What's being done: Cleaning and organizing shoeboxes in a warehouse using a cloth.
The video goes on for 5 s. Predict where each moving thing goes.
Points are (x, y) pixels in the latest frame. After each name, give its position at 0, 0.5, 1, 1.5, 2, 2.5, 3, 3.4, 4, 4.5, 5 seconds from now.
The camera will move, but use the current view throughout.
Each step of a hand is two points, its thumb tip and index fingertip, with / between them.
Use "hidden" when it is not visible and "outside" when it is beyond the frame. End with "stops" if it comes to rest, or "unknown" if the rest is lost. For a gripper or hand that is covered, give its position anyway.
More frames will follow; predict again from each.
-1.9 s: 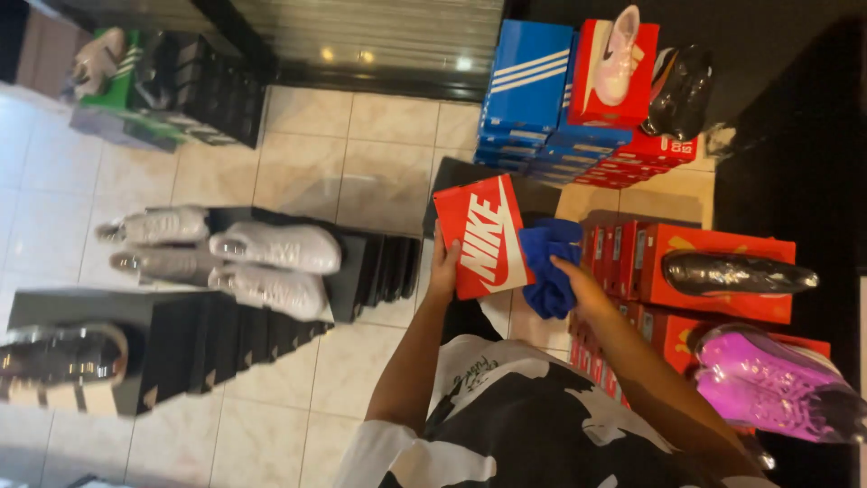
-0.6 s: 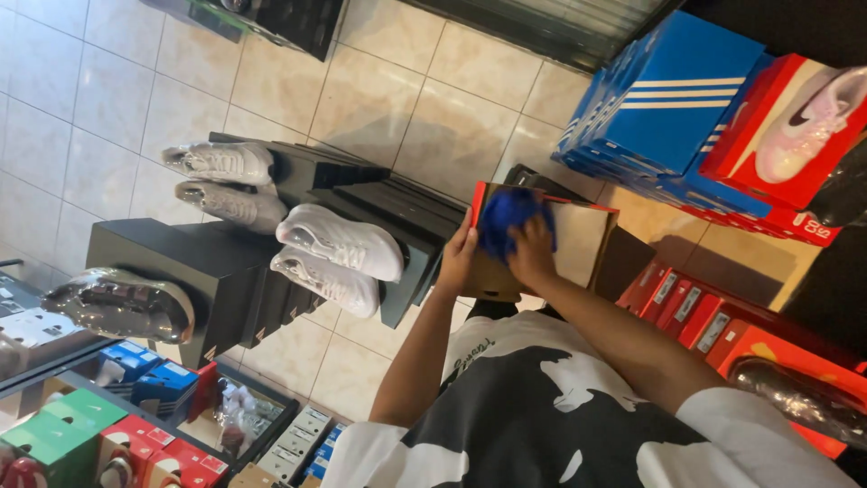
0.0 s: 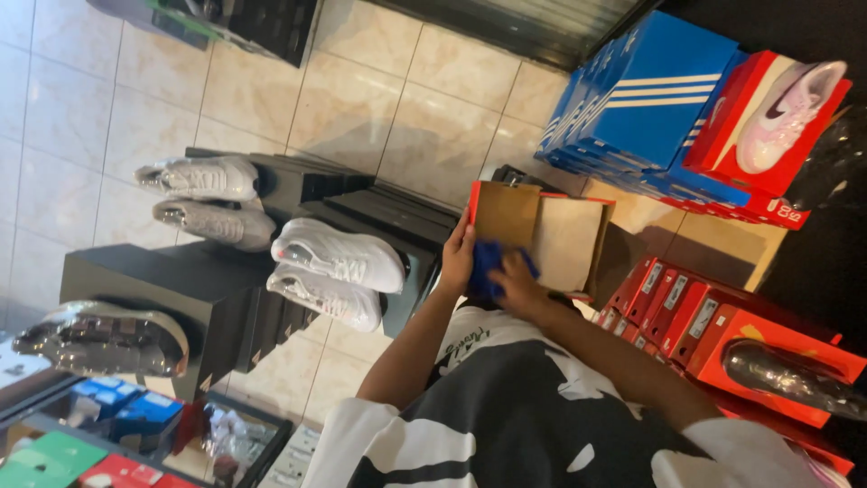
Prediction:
blue cleaning cloth: (496, 267) (636, 334) (600, 315) (652, 202) (660, 161) (653, 161) (625, 256) (557, 298) outside outside outside
small red Nike shoebox: (539, 244) (566, 254) (593, 236) (678, 109) (693, 74) (684, 76) (681, 83) (681, 83) hidden hidden hidden
left hand: (473, 225)/(469, 206) (553, 240)/(522, 213) (579, 224)/(562, 202) (645, 99)/(626, 84) (644, 90)/(624, 81) (634, 92)/(614, 83) (605, 250)/(601, 235) (536, 296)/(530, 272) outside outside outside
right hand: (496, 298)/(486, 275) (630, 326)/(639, 316) (606, 287)/(617, 285) (664, 184)/(657, 185) (666, 136)/(664, 139) (656, 143)/(668, 141) (620, 257)/(640, 246) (565, 311)/(547, 272) outside outside outside

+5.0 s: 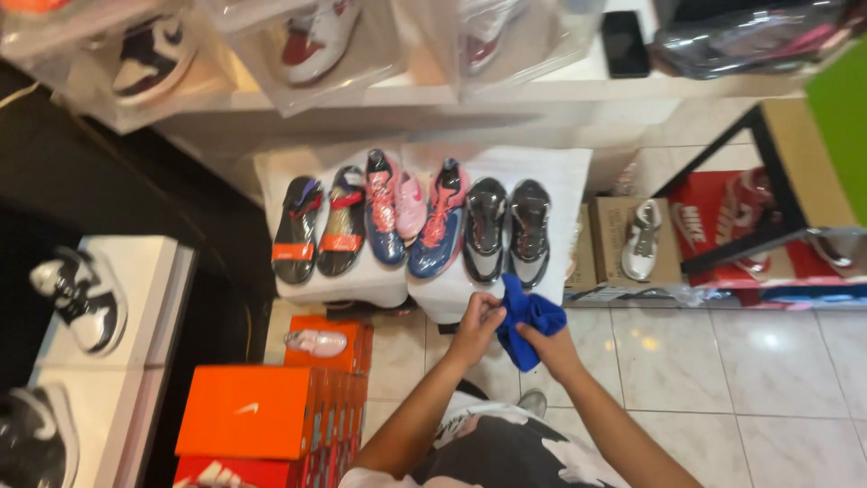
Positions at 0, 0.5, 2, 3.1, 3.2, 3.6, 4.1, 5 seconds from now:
blue cleaning cloth: (528, 320) (448, 214) outside outside outside outside outside outside
small pink Nike sneaker: (410, 205) (409, 200) outside (731, 466) (809, 469) outside outside outside
left hand: (504, 310)/(498, 302) (419, 219)/(394, 210) outside (743, 441)/(780, 469) (758, 432)/(791, 442) outside outside outside
right hand: (511, 327)/(519, 300) (435, 216)/(449, 212) outside outside (660, 454)/(702, 474) outside outside outside

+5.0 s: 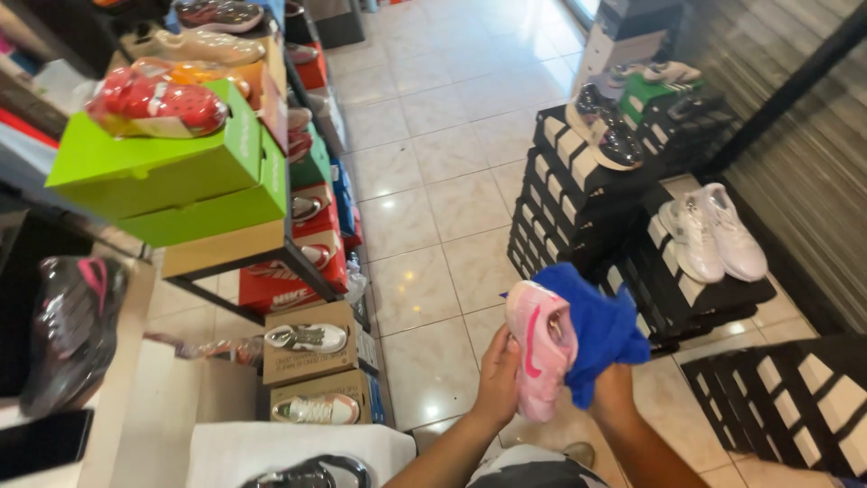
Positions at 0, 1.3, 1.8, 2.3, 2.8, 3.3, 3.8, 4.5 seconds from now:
blue cleaning cloth: (593, 325) outside outside outside outside outside outside outside
small pink Nike sneaker: (539, 348) outside outside outside outside outside outside outside
left hand: (515, 344)/(525, 320) outside outside outside outside outside outside (825, 342)/(808, 326)
right hand: (569, 351)/(584, 331) outside outside outside outside outside outside outside

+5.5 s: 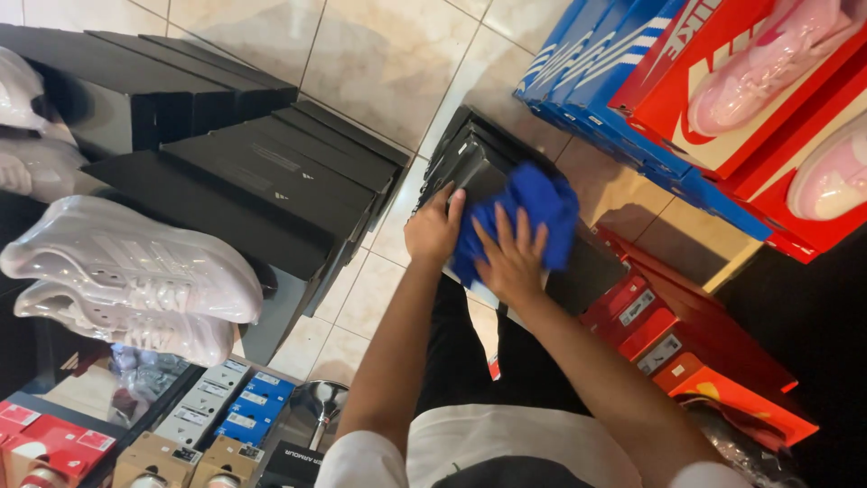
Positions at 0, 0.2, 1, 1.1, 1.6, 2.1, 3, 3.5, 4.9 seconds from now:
blue cleaning cloth: (526, 217) (511, 220) (509, 189) (563, 217) (535, 245) (515, 235) (534, 302) (462, 324) (415, 270)
black Adidas shoebox: (542, 237) (542, 237) (542, 237) (542, 237) (538, 243) (543, 246) (535, 249) (548, 249) (527, 274)
left hand: (462, 196)/(453, 189) (460, 189)/(451, 184) (472, 197)/(451, 188) (474, 195)/(450, 188) (469, 193)/(447, 187) (464, 186)/(451, 183) (468, 194)/(443, 192) (479, 193)/(457, 178) (418, 246)/(413, 247)
right hand: (478, 255)/(473, 222) (469, 262)/(461, 229) (498, 194)/(513, 152) (552, 224)/(568, 188) (483, 299)/(477, 254) (455, 282)/(462, 244) (543, 293)/(526, 287) (454, 333)/(460, 309) (562, 295)/(627, 267)

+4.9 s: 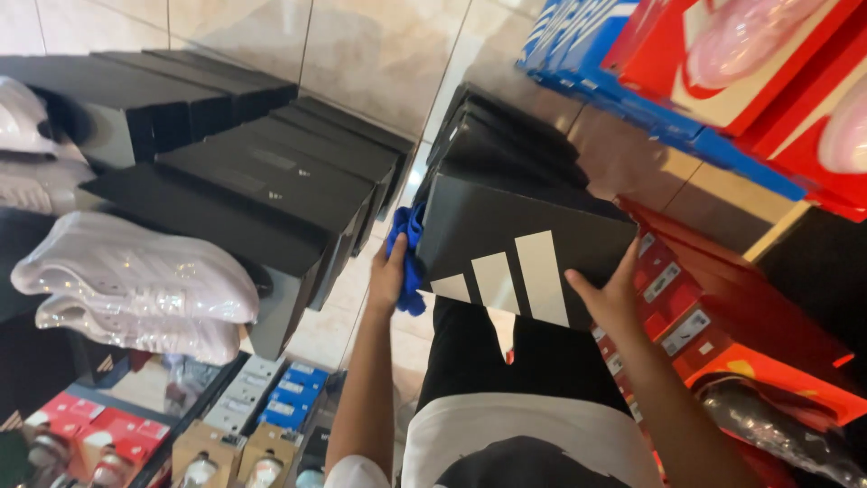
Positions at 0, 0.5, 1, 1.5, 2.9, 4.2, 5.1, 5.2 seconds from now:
blue cleaning cloth: (406, 258) (418, 200) (595, 168) (550, 139) (465, 122) (440, 344) outside (722, 20)
black Adidas shoebox: (523, 253) (540, 199) (514, 189) (504, 192) (517, 185) (601, 223) outside outside
left hand: (406, 232)/(405, 234) (418, 224)/(397, 187) (630, 203)/(650, 176) (503, 126)/(496, 99) (492, 139)/(493, 116) (489, 304)/(480, 226) outside outside
right hand: (562, 274)/(634, 239) (703, 230)/(655, 188) (592, 211)/(630, 179) (594, 222)/(628, 188) (588, 229)/(618, 199) (814, 425)/(857, 359) outside outside

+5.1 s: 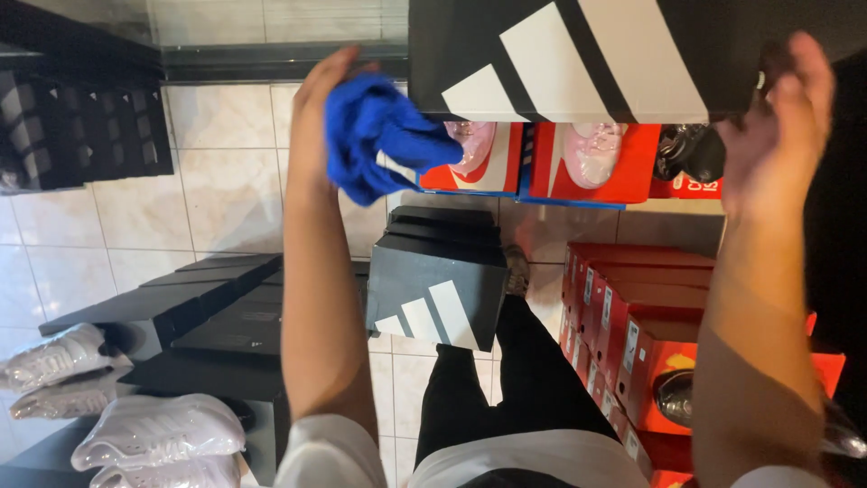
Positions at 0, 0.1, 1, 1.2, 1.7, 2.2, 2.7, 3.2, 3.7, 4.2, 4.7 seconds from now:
blue cleaning cloth: (382, 138) (364, 169) (421, 266) (367, 231) (441, 248) (491, 252) (420, 308) (396, 267) (419, 266) (509, 283) (495, 281)
left hand: (345, 72)/(355, 45) (334, 137)/(320, 109) (378, 288)/(375, 281) (379, 288)/(369, 277) (382, 286)/(377, 284) (382, 287)/(374, 283) (379, 289)/(374, 282) (366, 287)/(373, 284) (370, 286)/(377, 285) (379, 287)/(380, 284) (376, 292)/(376, 293)
right hand: (783, 94)/(796, 39) (800, 126)/(848, 101) (417, 317)/(400, 296) (365, 274)/(355, 248) (438, 253)/(430, 230) (496, 263)/(495, 249) (449, 343)/(422, 325) (390, 323)/(370, 301) (404, 319)/(388, 296) (483, 285)/(522, 268) (480, 273)/(502, 269)

